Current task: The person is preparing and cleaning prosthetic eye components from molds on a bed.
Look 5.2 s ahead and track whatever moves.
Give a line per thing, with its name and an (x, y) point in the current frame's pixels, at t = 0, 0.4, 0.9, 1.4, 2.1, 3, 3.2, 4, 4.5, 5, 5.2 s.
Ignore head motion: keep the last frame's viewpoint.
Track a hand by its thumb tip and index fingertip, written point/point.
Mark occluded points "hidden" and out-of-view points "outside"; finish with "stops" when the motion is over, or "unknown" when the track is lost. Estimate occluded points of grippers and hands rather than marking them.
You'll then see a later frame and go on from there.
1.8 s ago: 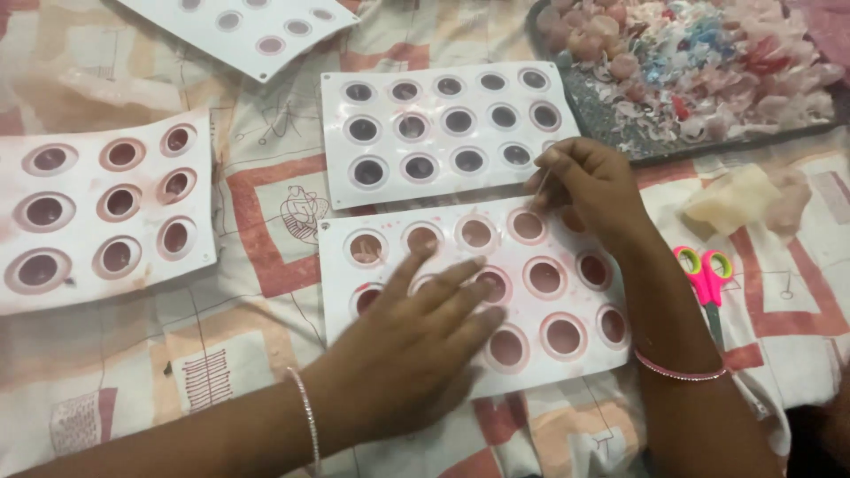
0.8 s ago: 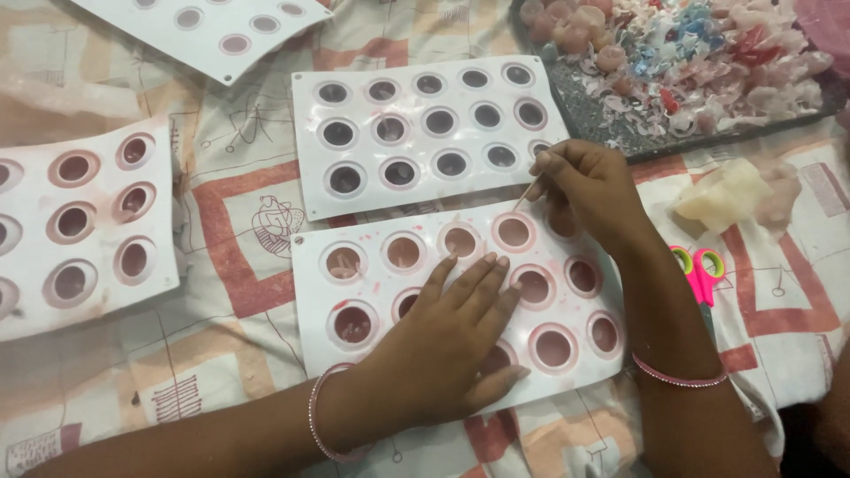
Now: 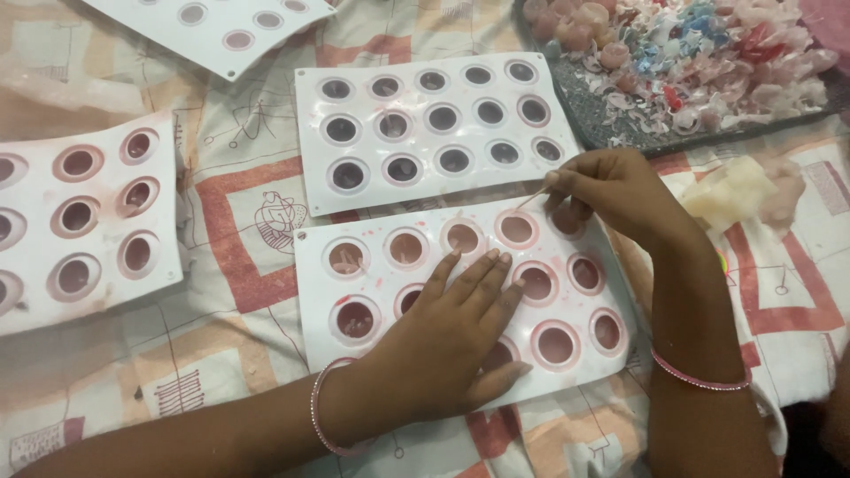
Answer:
wooden toothpick: (541, 193) (543, 204) (519, 197) (516, 213) (544, 191) (550, 189) (554, 201) (563, 209) (521, 207) (529, 203) (557, 161)
right hand: (559, 174)/(553, 190) (555, 195)/(566, 222) (530, 180)/(527, 205) (522, 192)/(522, 215) (555, 169)/(554, 195) (561, 167)/(566, 196) (561, 178)/(570, 203) (574, 192)/(582, 217) (529, 201)/(535, 223) (541, 191)/(550, 211) (575, 149)/(576, 173)

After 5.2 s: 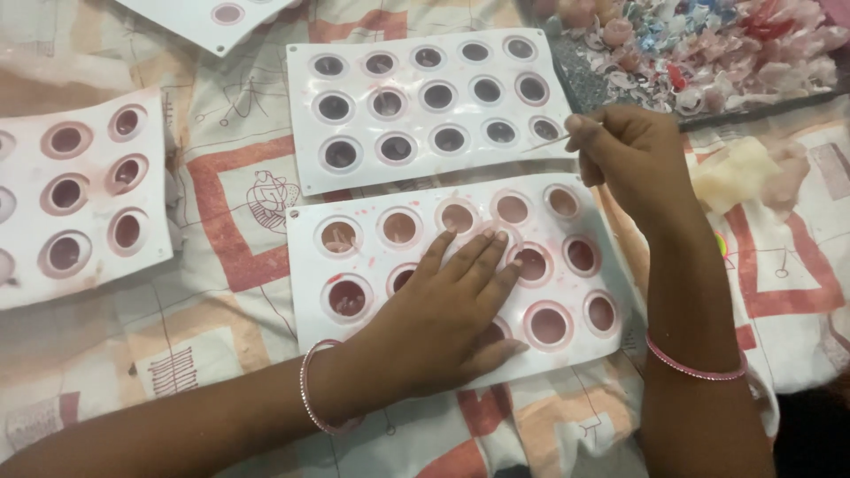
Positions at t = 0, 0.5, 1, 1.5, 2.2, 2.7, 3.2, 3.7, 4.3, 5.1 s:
wooden toothpick: (552, 141) (565, 136) (581, 164) (586, 162) (581, 164) (573, 166) (560, 169) (565, 164) (559, 167) (559, 175)
left hand: (513, 348)/(510, 264) (492, 292)/(494, 209) (496, 309)/(493, 242) (498, 310)/(496, 240) (496, 307)/(499, 240) (493, 307)/(495, 243) (492, 306)/(495, 240) (493, 307)/(494, 239) stops
right hand: (570, 128)/(572, 153) (594, 107)/(595, 140) (593, 138)/(595, 160) (592, 136)/(586, 158) (593, 134)/(593, 160) (586, 142)/(583, 161) (577, 141)/(573, 166) (579, 137)/(575, 161) (571, 140)/(567, 165) (564, 151)/(564, 178)

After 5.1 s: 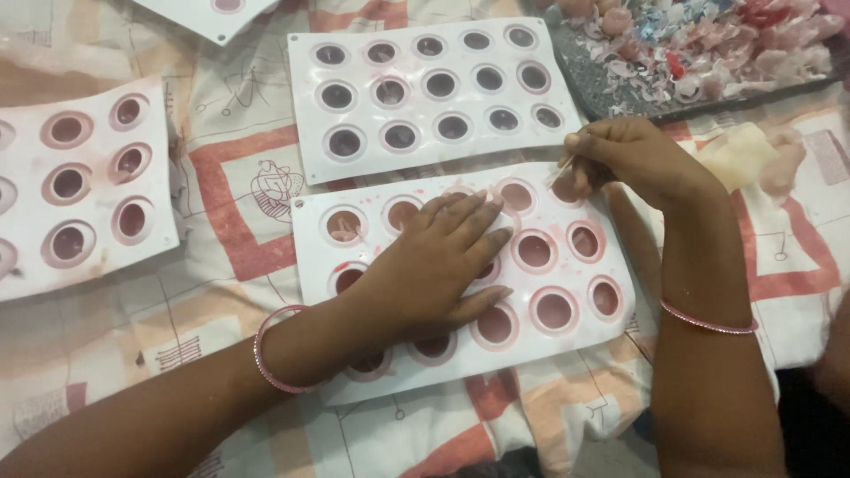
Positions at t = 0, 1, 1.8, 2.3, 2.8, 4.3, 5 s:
wooden toothpick: (564, 165) (593, 159) (584, 175) (589, 182) (610, 215) (609, 307) (608, 317)
left hand: (501, 297)/(502, 230) (494, 295)/(497, 232) (498, 297)/(502, 233) (494, 298)/(502, 235) (491, 297)/(498, 236) (497, 325)/(503, 228) (501, 323)/(503, 228)
right hand: (571, 141)/(569, 168) (592, 140)/(590, 164) (592, 141)/(592, 166) (592, 142)/(594, 169) (636, 202)/(617, 210) (642, 297)/(614, 305) (629, 316)/(612, 313)

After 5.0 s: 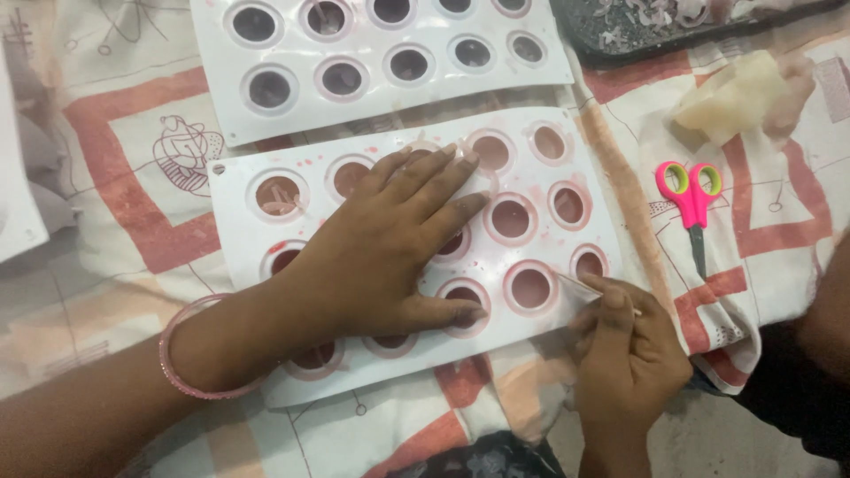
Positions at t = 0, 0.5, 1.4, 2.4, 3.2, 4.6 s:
wooden toothpick: (592, 291) (583, 281) (575, 274) (558, 252) (555, 259) (591, 244)
right hand: (617, 291)/(596, 285) (608, 286)/(596, 278) (588, 276)/(577, 267) (555, 239)/(544, 252) (553, 252)/(546, 259) (587, 241)/(574, 259)

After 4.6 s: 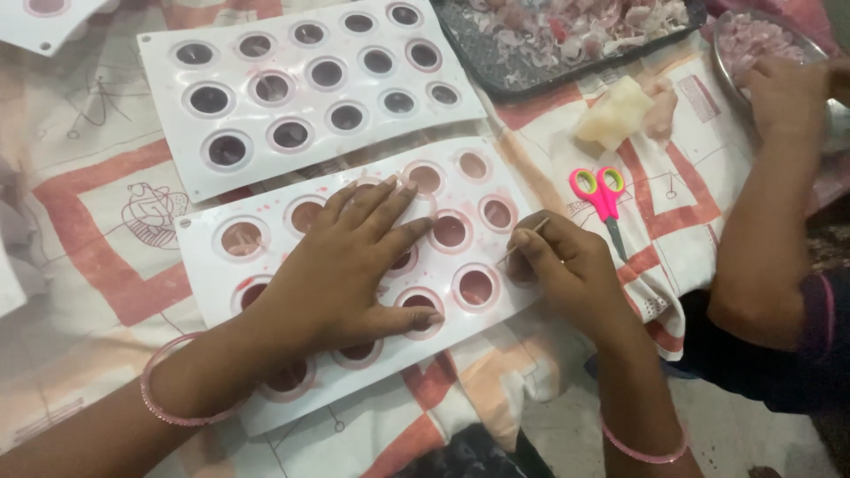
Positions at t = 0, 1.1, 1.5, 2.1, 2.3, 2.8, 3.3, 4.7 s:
wooden toothpick: (523, 240) (533, 270) (539, 273) (528, 303) (521, 313) (507, 331) (543, 287) (577, 253)
right hand: (519, 238)/(513, 257) (527, 264)/(531, 274) (535, 264)/(527, 283) (524, 296)/(516, 313) (518, 310)/(507, 315) (493, 330)/(490, 306) (524, 285)/(524, 264) (576, 244)/(564, 250)

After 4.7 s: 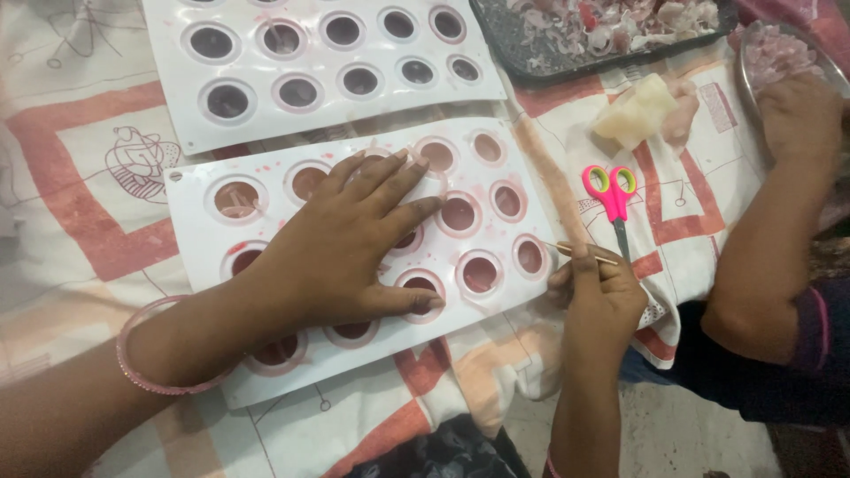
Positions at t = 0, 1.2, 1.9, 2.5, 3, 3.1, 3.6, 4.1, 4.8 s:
wooden toothpick: (579, 254) (545, 250) (572, 234) (566, 233) (570, 263) (570, 265) (548, 249) (577, 281) (489, 320)
left hand: (432, 302)/(432, 196) (426, 301)/(429, 197) (431, 303)/(431, 197) (430, 300)/(431, 195) (428, 300)/(429, 196) (428, 300)/(429, 196) (430, 302)/(430, 198) (419, 253)/(423, 197) (387, 389)/(401, 332)
right hand: (580, 244)/(566, 249) (546, 244)/(531, 255) (570, 228)/(558, 235) (561, 226)/(554, 237) (570, 255)/(558, 270) (570, 258)/(557, 274) (548, 244)/(531, 249) (567, 274)/(556, 253) (505, 318)/(476, 309)

